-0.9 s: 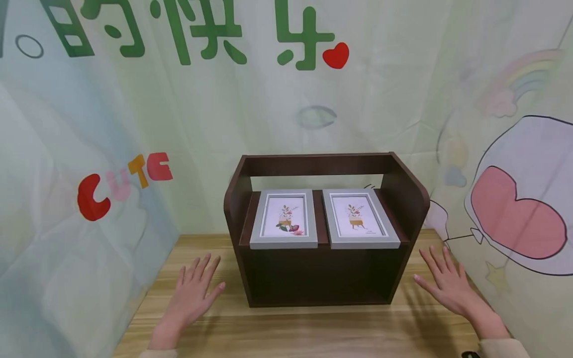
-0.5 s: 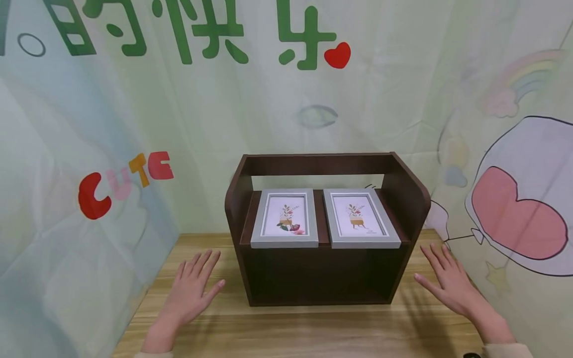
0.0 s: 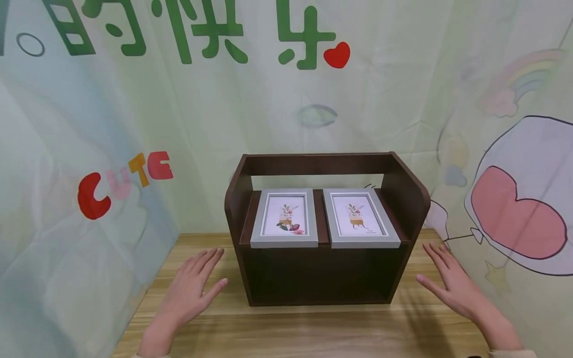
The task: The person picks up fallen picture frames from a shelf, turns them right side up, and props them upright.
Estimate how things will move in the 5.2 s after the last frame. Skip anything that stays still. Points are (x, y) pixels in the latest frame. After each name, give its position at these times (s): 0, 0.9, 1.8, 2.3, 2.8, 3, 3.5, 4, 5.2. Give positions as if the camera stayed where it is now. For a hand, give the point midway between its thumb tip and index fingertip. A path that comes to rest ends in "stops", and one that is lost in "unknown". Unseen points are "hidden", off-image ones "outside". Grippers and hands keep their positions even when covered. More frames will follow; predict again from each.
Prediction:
left hand: (216, 264) (222, 262) (244, 247) (260, 237) (268, 223) (269, 217) (271, 209) (263, 204) (258, 209)
right hand: (407, 257) (406, 262) (388, 249) (368, 237) (348, 224) (340, 219) (322, 208) (307, 205) (298, 206)

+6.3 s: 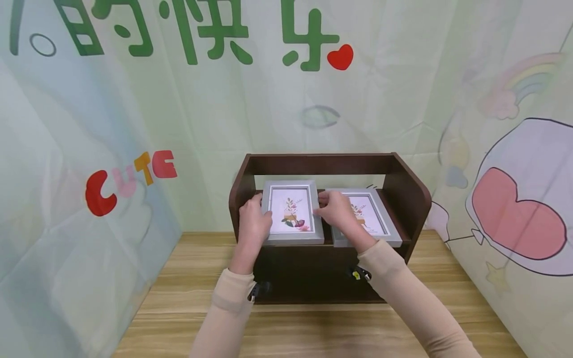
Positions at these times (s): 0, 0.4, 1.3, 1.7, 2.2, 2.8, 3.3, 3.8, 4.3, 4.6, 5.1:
gray picture frame with plant and purple flower print: (290, 211) (291, 205) (292, 198) (292, 196) (292, 195) (293, 194) stops
left hand: (256, 202) (255, 197) (255, 192) (254, 190) (253, 190) (254, 190) (255, 192) (256, 192) (257, 195) (259, 197) (260, 205)
right hand: (304, 202) (307, 199) (309, 193) (310, 190) (310, 189) (310, 188) (311, 187) (311, 185) (310, 182) (311, 180) (311, 174)

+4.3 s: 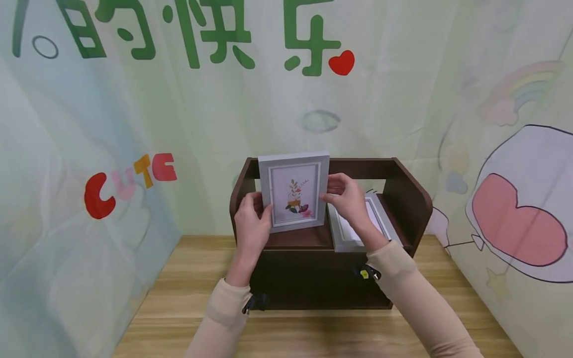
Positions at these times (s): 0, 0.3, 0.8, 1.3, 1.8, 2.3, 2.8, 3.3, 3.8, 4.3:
left hand: (258, 199) (260, 201) (261, 208) (265, 213) (270, 215) (275, 217) (277, 218) (280, 219) (285, 222) (291, 225)
right hand: (311, 186) (312, 184) (313, 178) (316, 174) (313, 165) (300, 158) (290, 159) (288, 163) (287, 167) (286, 169)

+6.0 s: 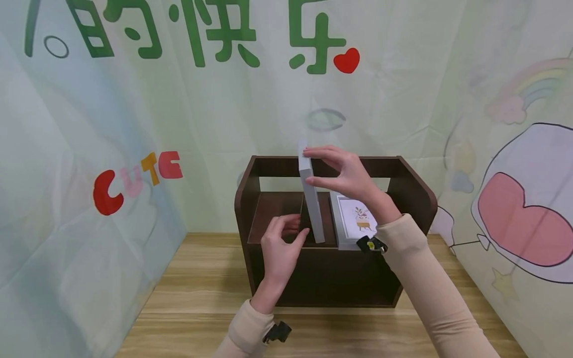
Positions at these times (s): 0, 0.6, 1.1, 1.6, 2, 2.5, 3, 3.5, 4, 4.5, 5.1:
left hand: (295, 223) (293, 222) (292, 221) (286, 220) (281, 219) (273, 216) (268, 215) (265, 215) (265, 215) (265, 216) (266, 210)
right hand: (296, 169) (296, 168) (296, 169) (293, 168) (291, 169) (286, 170) (281, 171) (276, 172) (275, 172) (275, 172) (289, 160)

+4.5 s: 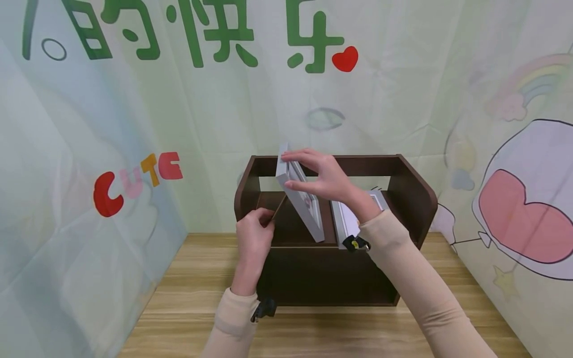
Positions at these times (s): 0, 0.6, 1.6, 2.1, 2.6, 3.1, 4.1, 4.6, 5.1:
left hand: (264, 216) (265, 210) (291, 209) (285, 206) (273, 200) (267, 196) (263, 193) (264, 190) (262, 188)
right hand: (274, 172) (288, 160) (292, 171) (295, 173) (299, 173) (306, 176) (315, 183) (319, 186) (318, 187)

